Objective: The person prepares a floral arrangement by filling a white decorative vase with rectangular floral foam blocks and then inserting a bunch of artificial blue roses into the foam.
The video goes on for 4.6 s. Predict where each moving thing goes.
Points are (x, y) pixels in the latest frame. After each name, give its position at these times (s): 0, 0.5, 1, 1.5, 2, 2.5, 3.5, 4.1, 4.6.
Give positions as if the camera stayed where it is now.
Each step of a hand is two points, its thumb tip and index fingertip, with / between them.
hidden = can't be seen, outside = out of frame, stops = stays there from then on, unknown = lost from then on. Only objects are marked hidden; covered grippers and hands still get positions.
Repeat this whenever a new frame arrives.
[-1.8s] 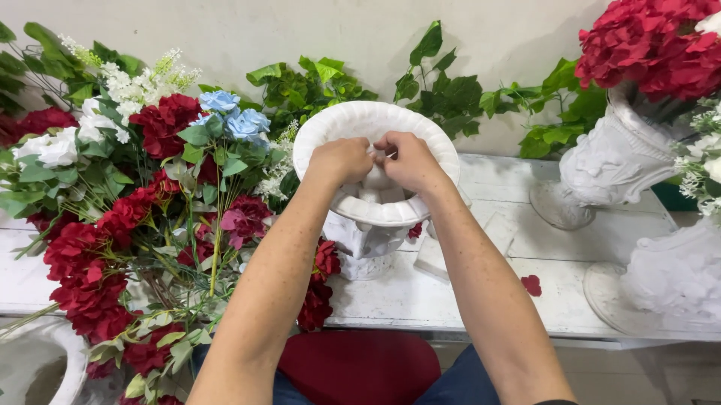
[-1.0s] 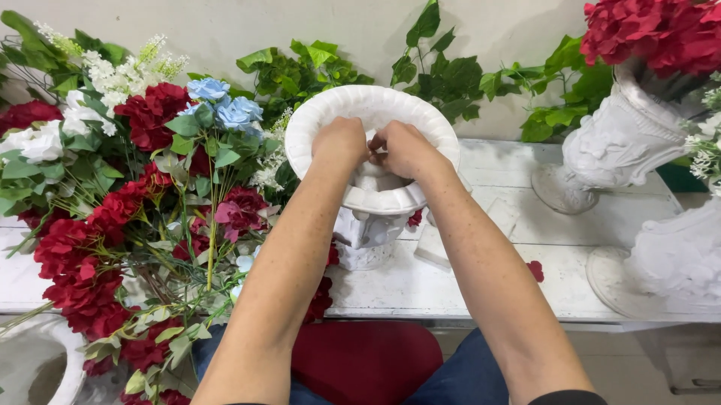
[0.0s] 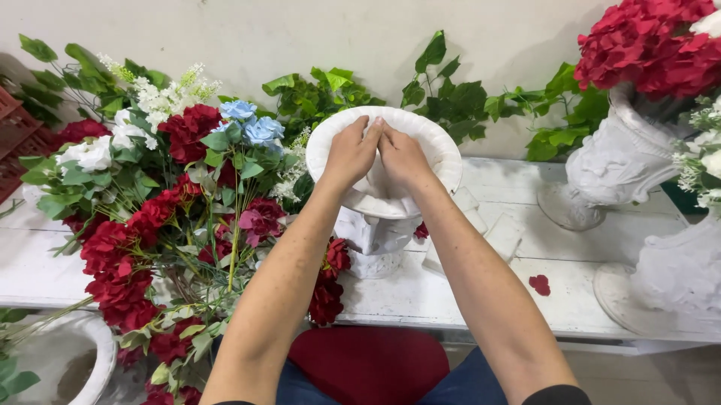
bunch of artificial blue roses: (244, 158) (244, 158) (244, 158) (252, 163) (259, 163) (257, 130) outside outside outside
left hand: (384, 118)/(370, 120) (284, 118)/(281, 100) (210, 192)/(217, 180) (233, 242)/(230, 228) (245, 251)/(237, 233) (230, 232)/(232, 221) (221, 159)/(216, 143) (331, 126)/(325, 96) (382, 128)/(376, 100)
right hand: (377, 125)/(377, 124) (292, 129)/(292, 117) (225, 193)/(223, 178) (229, 224)/(236, 216) (235, 224)/(248, 214) (234, 208)/(248, 198) (224, 136)/(215, 129) (324, 96)/(315, 68) (377, 102)/(370, 82)

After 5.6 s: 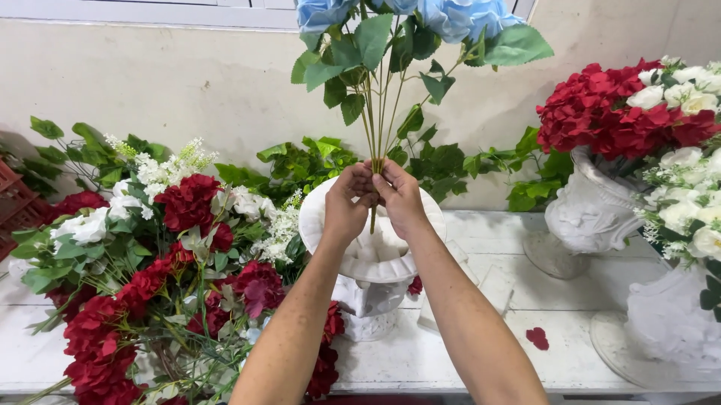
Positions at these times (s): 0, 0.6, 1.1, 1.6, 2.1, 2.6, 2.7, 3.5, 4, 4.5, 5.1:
bunch of artificial blue roses: (392, 62) (391, 65) (393, 78) (381, 89) (377, 93) (386, 90) (384, 88) (388, 95) (390, 101) (381, 103) (386, 105)
left hand: (375, 195)/(371, 176) (375, 197)/(369, 181) (375, 200)/(368, 187) (371, 207)/(362, 193) (370, 213)/(367, 196) (375, 215)/(379, 195) (373, 209)/(379, 192) (373, 181)/(373, 178) (377, 185)/(373, 185) (374, 192)/(368, 194) (375, 197)/(368, 201)
right hand: (373, 174)/(367, 163) (372, 177)/(365, 171) (372, 181)/(365, 180) (365, 188)/(357, 186) (368, 195)/(361, 192) (375, 175)/(377, 165) (375, 174)/(373, 168) (378, 174)/(375, 176) (380, 178)/(377, 182) (376, 188)/(376, 192) (377, 196)/(377, 198)

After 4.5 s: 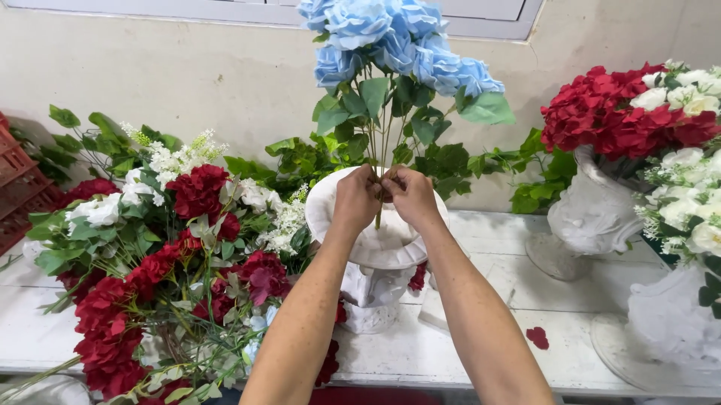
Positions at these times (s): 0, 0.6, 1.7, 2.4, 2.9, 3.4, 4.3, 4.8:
bunch of artificial blue roses: (389, 99) (394, 101) (390, 112) (388, 117) (398, 116) (395, 126) (384, 140) (381, 137)
left hand: (380, 186)/(373, 188) (380, 190)/(374, 194) (377, 201)/(373, 200) (382, 190)/(380, 184) (385, 190)/(384, 189) (383, 196)/(378, 197) (377, 211)/(371, 209) (381, 219)/(373, 211)
right hand: (382, 181)/(381, 185) (383, 189)/(382, 191) (384, 195)/(380, 198) (387, 186)/(384, 185) (388, 186)/(392, 189) (386, 194)/(388, 198) (391, 210)/(396, 212) (384, 184)/(340, 174)

